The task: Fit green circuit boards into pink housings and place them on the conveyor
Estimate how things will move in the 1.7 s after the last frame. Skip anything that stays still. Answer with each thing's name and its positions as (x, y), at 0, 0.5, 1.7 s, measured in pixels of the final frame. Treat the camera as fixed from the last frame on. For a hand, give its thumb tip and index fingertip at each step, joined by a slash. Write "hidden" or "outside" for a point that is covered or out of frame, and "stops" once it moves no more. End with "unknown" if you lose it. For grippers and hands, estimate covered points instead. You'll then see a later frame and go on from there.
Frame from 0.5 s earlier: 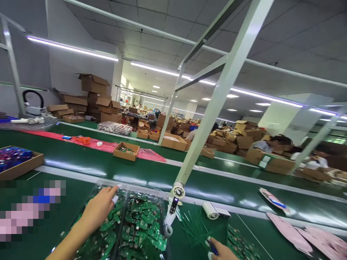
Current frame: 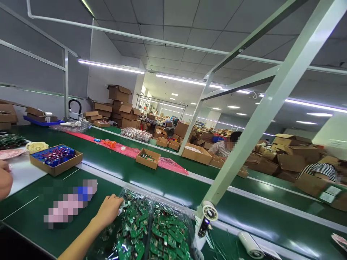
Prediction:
pink housing with blue battery: (72, 203) (67, 206) (115, 189)
left hand: (113, 211)/(123, 208) (39, 224)/(38, 220) (111, 192)/(110, 188)

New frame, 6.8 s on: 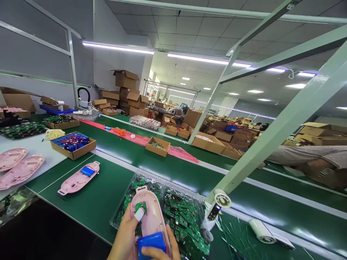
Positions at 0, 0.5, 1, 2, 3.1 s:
pink housing with blue battery: (150, 225) (149, 224) (151, 226) (149, 219) (158, 161)
small green circuit board: (141, 208) (141, 208) (146, 217) (146, 214) (153, 155)
left hand: (144, 204)/(142, 197) (146, 205)/(143, 197) (147, 213)/(149, 206) (147, 211)/(150, 204) (86, 196)/(86, 190)

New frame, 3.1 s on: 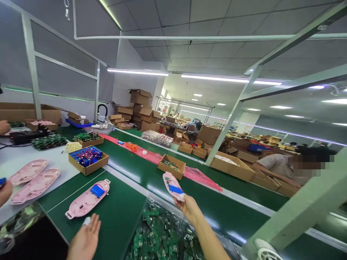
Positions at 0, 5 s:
pink housing with blue battery: (173, 186) (265, 244)
pink housing with blue battery: (88, 199) outside
small green circuit board: (168, 178) (259, 235)
left hand: (93, 223)/(93, 213) outside
right hand: (177, 191)/(175, 192) outside

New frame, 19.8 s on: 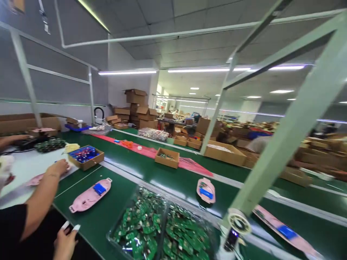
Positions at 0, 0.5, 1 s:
pink housing with blue battery: (91, 196) (94, 192) (105, 227)
left hand: (75, 222)/(71, 219) (83, 203)/(81, 197) (90, 188)/(94, 187)

